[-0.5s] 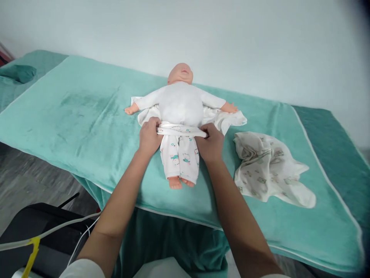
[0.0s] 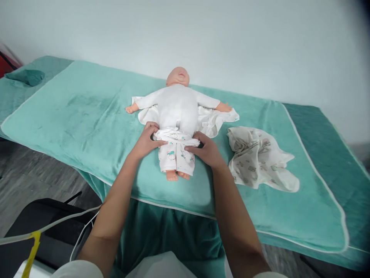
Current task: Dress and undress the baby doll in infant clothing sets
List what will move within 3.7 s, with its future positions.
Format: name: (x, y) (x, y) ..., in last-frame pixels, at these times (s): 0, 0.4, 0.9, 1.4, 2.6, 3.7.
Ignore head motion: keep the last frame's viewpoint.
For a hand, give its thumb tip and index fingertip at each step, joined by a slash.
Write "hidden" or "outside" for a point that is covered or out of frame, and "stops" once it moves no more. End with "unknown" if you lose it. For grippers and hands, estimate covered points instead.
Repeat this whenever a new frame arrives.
baby doll: (178, 110) (178, 105) (182, 104) stops
white baby pants with teal print: (176, 151) (175, 142) (175, 144) (174, 145) (177, 163) (161, 227)
left hand: (168, 142)/(159, 136) (164, 127)/(158, 130) (170, 142)/(160, 132) (161, 140)/(155, 137) (164, 173)/(172, 149) (138, 227)/(140, 179)
right hand: (185, 147)/(195, 146) (189, 136)/(192, 136) (181, 146)/(190, 138) (181, 146)/(192, 151) (185, 168)/(191, 163) (163, 241)/(178, 208)

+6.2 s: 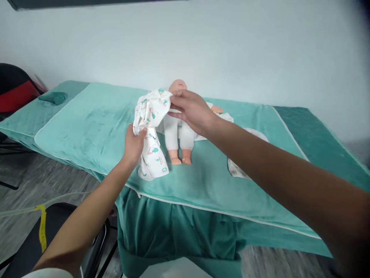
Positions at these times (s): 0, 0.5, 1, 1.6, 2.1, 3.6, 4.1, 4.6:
baby doll: (179, 122) (177, 108) (172, 103) (129, 101) stops
white baby pants with teal print: (150, 131) (149, 129) (149, 129) (149, 129) (144, 138) (107, 185) (91, 206) (74, 229)
white baby shirt: (224, 118) (224, 118) (224, 118) (224, 118) (161, 114) (122, 195) hidden hidden
left hand: (148, 129)/(145, 124) (172, 127)/(168, 124) (173, 109)/(173, 110) (122, 106)/(125, 110) (143, 142)/(154, 132) (115, 190)/(104, 187) unknown
right hand: (167, 95)/(175, 99) (182, 92)/(188, 88) unknown

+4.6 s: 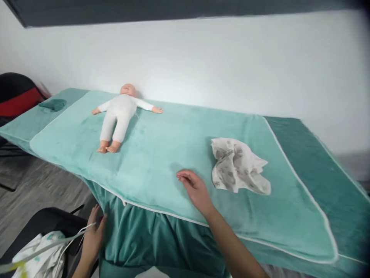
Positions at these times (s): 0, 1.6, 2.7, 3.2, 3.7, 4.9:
cream patterned long-sleeve baby shirt: (238, 165) (218, 145) (174, 136) (168, 139) (170, 136) (174, 136)
cream patterned baby pants: hidden hidden hidden (210, 157) (271, 178) (254, 182)
left hand: (105, 214)/(101, 206) (185, 136)/(194, 138) (144, 129)/(150, 125) (142, 130)/(146, 127) (143, 130)/(147, 127) (147, 129)/(149, 127)
right hand: (180, 180)/(178, 176) (191, 153)/(189, 149) (174, 152)/(182, 142) (212, 154)/(209, 150) (277, 170)/(286, 153) (248, 172)/(255, 165)

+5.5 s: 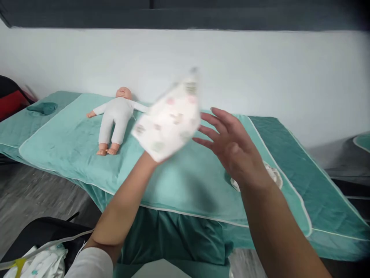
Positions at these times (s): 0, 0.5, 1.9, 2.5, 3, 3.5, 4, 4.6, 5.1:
cream patterned long-sleeve baby shirt: (169, 120) (196, 144) (184, 144) (185, 138) (186, 147) (184, 136) (183, 137) (170, 158) (171, 153)
left hand: (173, 123)/(168, 105) (171, 144)/(161, 127) (162, 116)/(164, 111) (139, 123)/(147, 114) (157, 130)/(161, 127) (141, 117)/(148, 110) (137, 115)/(137, 112) (157, 145)/(161, 142) (166, 136)/(160, 127)

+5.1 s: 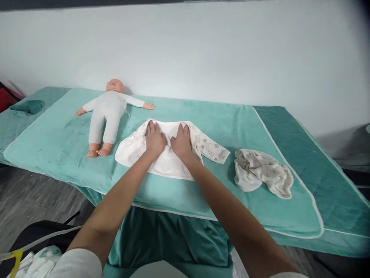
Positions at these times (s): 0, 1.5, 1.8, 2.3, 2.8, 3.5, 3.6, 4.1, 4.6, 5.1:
cream patterned long-sleeve baby shirt: (168, 151) (169, 132) (168, 132) (168, 132) (168, 131) (165, 130) (165, 130) (167, 130) (169, 131) (170, 131)
left hand: (162, 133)/(156, 123) (165, 120)/(164, 116) (164, 118)/(160, 113) (164, 117)/(159, 111) (163, 123)/(158, 117) (154, 150)/(158, 146) (152, 150)/(158, 145) (155, 147)/(156, 147) stops
right hand: (174, 138)/(181, 125) (174, 122)/(171, 116) (171, 120)/(176, 114) (172, 120)/(179, 114) (171, 123)/(177, 116) (179, 154)/(175, 145) (189, 152)/(184, 144) (199, 149)/(194, 149) (213, 129)/(217, 126) (221, 121)/(221, 114)

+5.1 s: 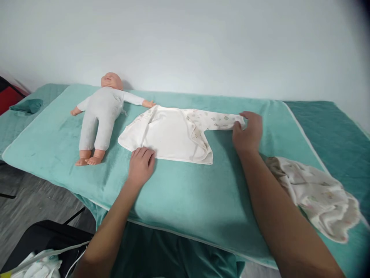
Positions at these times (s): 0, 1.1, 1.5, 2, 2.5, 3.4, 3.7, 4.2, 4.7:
left hand: (153, 155)/(155, 155) (152, 154)/(154, 154) (173, 161)/(172, 154) (209, 164)/(212, 159) (212, 171)/(213, 168) (176, 149)/(180, 144) (128, 138)/(123, 133) (143, 146)/(147, 145) (147, 147)/(151, 143)
right hand: (238, 123)/(238, 114) (211, 123)/(213, 115) (203, 125)/(206, 122) (200, 128)/(202, 124) (203, 126)/(205, 123) (212, 129)/(208, 121) (204, 127)/(198, 121) (147, 115)/(154, 116) (153, 116)/(158, 113)

